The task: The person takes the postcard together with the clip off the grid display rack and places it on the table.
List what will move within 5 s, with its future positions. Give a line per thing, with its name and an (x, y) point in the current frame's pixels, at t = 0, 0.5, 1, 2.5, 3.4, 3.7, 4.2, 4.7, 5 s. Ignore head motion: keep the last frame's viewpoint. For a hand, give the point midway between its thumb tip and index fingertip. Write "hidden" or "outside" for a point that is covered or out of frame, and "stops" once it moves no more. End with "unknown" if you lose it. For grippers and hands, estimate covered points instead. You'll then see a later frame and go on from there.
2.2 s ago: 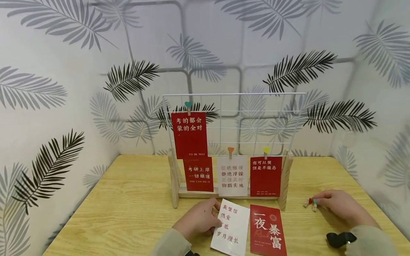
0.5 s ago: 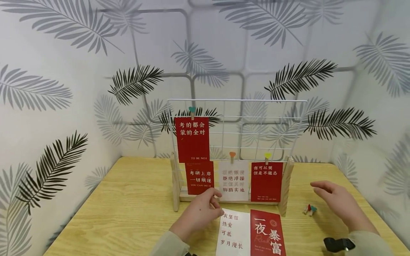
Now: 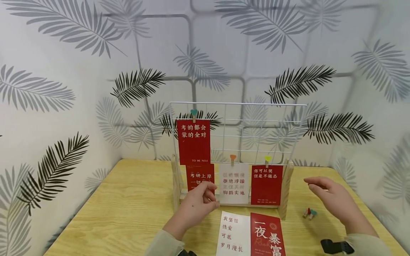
left hand: (218, 190) (215, 187) (206, 179) (185, 151) (184, 143) (185, 143) (184, 140) stops
right hand: (300, 176) (295, 176) (288, 173) (224, 145) (203, 116) (198, 116) (196, 115) stops

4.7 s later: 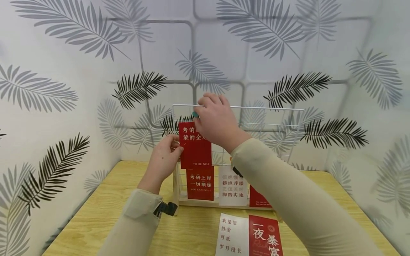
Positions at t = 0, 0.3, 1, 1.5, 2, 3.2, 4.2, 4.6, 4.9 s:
red postcard (考的都会 蒙的全对): (195, 145) (195, 145) (195, 146) (195, 146) (194, 147) (196, 159) (196, 174) (197, 182) (197, 188)
teal heart wooden clip: (195, 116) (195, 116) (194, 117) (199, 117) (200, 114) (214, 134) (241, 158) (257, 165) (268, 179)
left hand: (185, 141) (185, 141) (185, 142) (186, 142) (184, 143) (186, 154) (186, 167) (187, 174) (188, 180)
right hand: (198, 116) (197, 115) (197, 115) (196, 117) (195, 116) (216, 129) (240, 153) (255, 162) (267, 171)

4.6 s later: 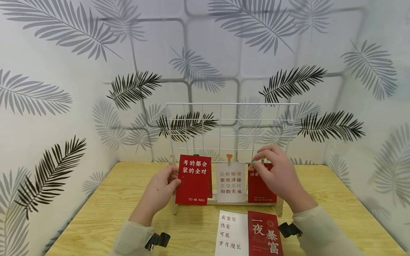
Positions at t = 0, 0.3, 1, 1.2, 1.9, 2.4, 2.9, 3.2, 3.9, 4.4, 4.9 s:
red postcard (考的都会 蒙的全对): (193, 180) (193, 187) (195, 208) (195, 214) (197, 222) (199, 230) (198, 235) (196, 236) (197, 226) stops
teal heart wooden clip: (252, 161) (264, 175) (295, 186) (303, 191) (315, 209) (315, 214) stops
left hand: (184, 172) (185, 179) (191, 196) (192, 201) (193, 210) (193, 219) (190, 221) (193, 213) (201, 199) (205, 190) (213, 187)
right hand: (251, 159) (263, 167) (289, 177) (296, 183) (308, 197) (306, 203) (305, 202) (304, 196) (293, 180) (292, 168) (279, 161)

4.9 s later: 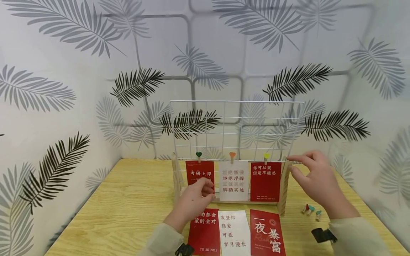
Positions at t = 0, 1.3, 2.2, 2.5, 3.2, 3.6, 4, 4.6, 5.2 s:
red postcard (你可以哭 但是不能怂): (265, 181) (265, 181) (265, 181) (265, 182) (265, 183) (264, 183) (263, 184) (259, 185) (247, 194)
left hand: (215, 185) (249, 186) (251, 178) (252, 177) (251, 176) (250, 175) (249, 176) (244, 177) (233, 183)
right hand: (283, 160) (262, 155) (261, 154) (261, 154) (262, 154) (262, 154) (263, 156) (266, 155) (268, 159)

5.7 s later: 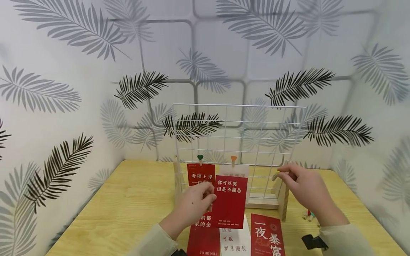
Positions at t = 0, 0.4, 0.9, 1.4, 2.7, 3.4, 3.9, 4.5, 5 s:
red postcard (你可以哭 但是不能怂): (229, 202) (212, 202) (194, 205) (181, 213) (168, 228) (168, 231) (167, 232) stops
yellow heart wooden clip: (275, 176) (280, 182) (288, 193) (301, 202) (320, 222) (320, 227) stops
left hand: (216, 191) (201, 192) (185, 195) (174, 201) (163, 216) (164, 219) (164, 221) (165, 215) (173, 205)
right hand: (273, 168) (276, 175) (284, 184) (295, 193) (312, 209) (313, 215) (312, 216) (310, 210) (302, 204)

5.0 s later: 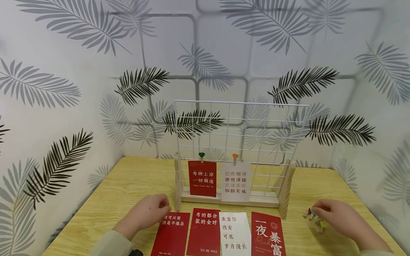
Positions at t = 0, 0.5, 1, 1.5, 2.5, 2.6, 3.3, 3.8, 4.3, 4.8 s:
left hand: (174, 203) (183, 194) (190, 189) (202, 185) (221, 180) (221, 179) (224, 177) stops
right hand: (303, 203) (291, 196) (277, 188) (261, 179) (237, 160) (235, 159) (232, 157) stops

